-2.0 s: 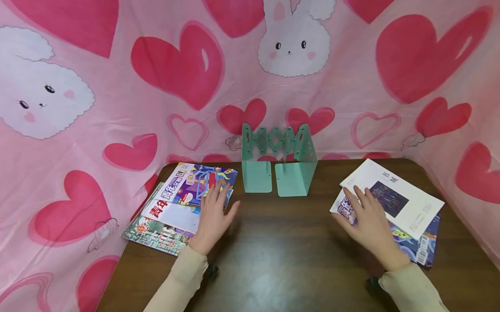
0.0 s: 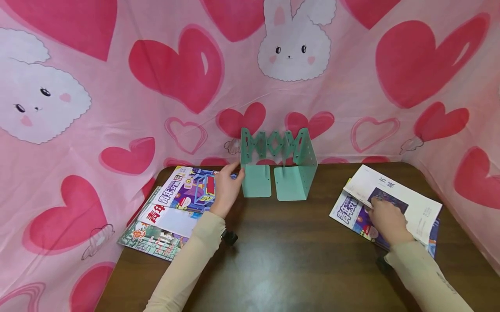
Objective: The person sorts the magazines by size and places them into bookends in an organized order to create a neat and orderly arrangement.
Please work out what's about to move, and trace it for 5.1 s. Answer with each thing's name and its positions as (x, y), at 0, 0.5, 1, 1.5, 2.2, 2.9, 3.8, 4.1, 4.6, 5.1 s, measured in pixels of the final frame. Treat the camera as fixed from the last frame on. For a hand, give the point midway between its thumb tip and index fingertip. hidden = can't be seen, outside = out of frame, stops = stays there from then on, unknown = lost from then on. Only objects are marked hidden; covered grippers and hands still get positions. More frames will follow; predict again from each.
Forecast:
white magazine with dark square picture: (392, 202) (394, 202) (389, 184) (382, 174) (365, 181) (351, 184) (326, 182) (320, 173) (315, 162) (306, 153)
right hand: (375, 209) (379, 204) (389, 193) (395, 193) (383, 198) (367, 206) (341, 201) (334, 193) (327, 177) (317, 167)

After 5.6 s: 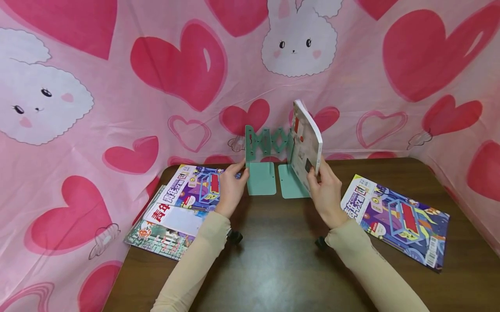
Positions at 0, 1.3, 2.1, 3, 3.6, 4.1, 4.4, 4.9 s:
right hand: (315, 160) (304, 170) (304, 173) (331, 195) (363, 216) (378, 226) (379, 232) (379, 232)

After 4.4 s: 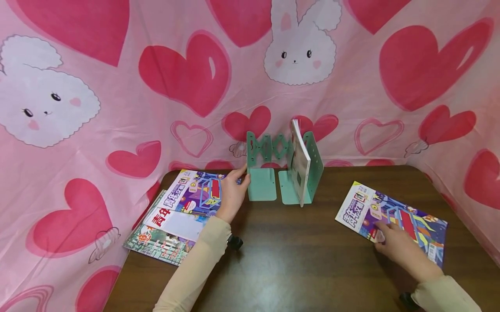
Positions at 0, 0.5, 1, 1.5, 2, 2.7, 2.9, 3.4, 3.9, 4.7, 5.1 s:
purple illustrated magazine with yellow back: (392, 224) (393, 224) (393, 222) (395, 218) (395, 214) (384, 188) (386, 191) (377, 190) (371, 192) (354, 203) (336, 202)
right hand: (379, 238) (378, 237) (379, 238) (385, 230) (391, 222) (407, 209) (407, 210) (397, 214) (390, 223) (375, 235) (358, 233)

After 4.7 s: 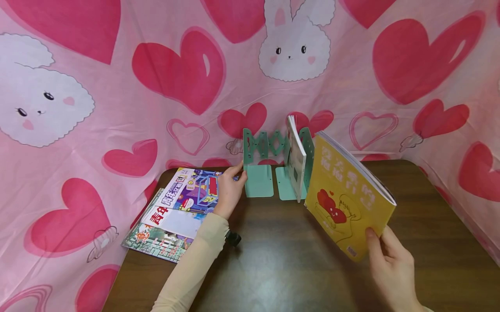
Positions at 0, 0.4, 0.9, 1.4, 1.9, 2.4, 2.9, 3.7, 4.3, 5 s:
purple illustrated magazine with yellow back: (348, 197) (331, 197) (305, 191) (293, 181) (285, 168) (277, 158) (273, 153) (271, 155) stops
right hand: (370, 228) (354, 227) (325, 212) (309, 198) (299, 183) (289, 173) (281, 169) (273, 174) (275, 178) (277, 187)

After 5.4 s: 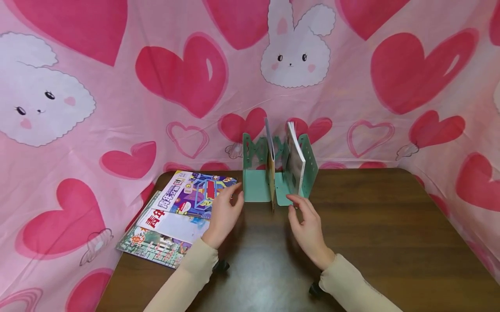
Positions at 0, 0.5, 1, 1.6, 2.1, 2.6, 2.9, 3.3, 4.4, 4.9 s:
left hand: (242, 189) (247, 211) (249, 223) (252, 230) (242, 226) (192, 201) (173, 203) (163, 207) (155, 208) (155, 209)
right hand: (289, 203) (315, 211) (327, 189) (319, 163) (317, 162) (318, 163) (317, 164) (317, 163) (313, 162) (288, 169)

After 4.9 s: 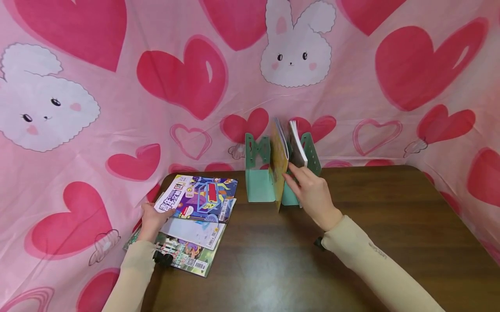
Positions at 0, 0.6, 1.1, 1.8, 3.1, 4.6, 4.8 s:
right hand: (286, 173) (281, 172) stops

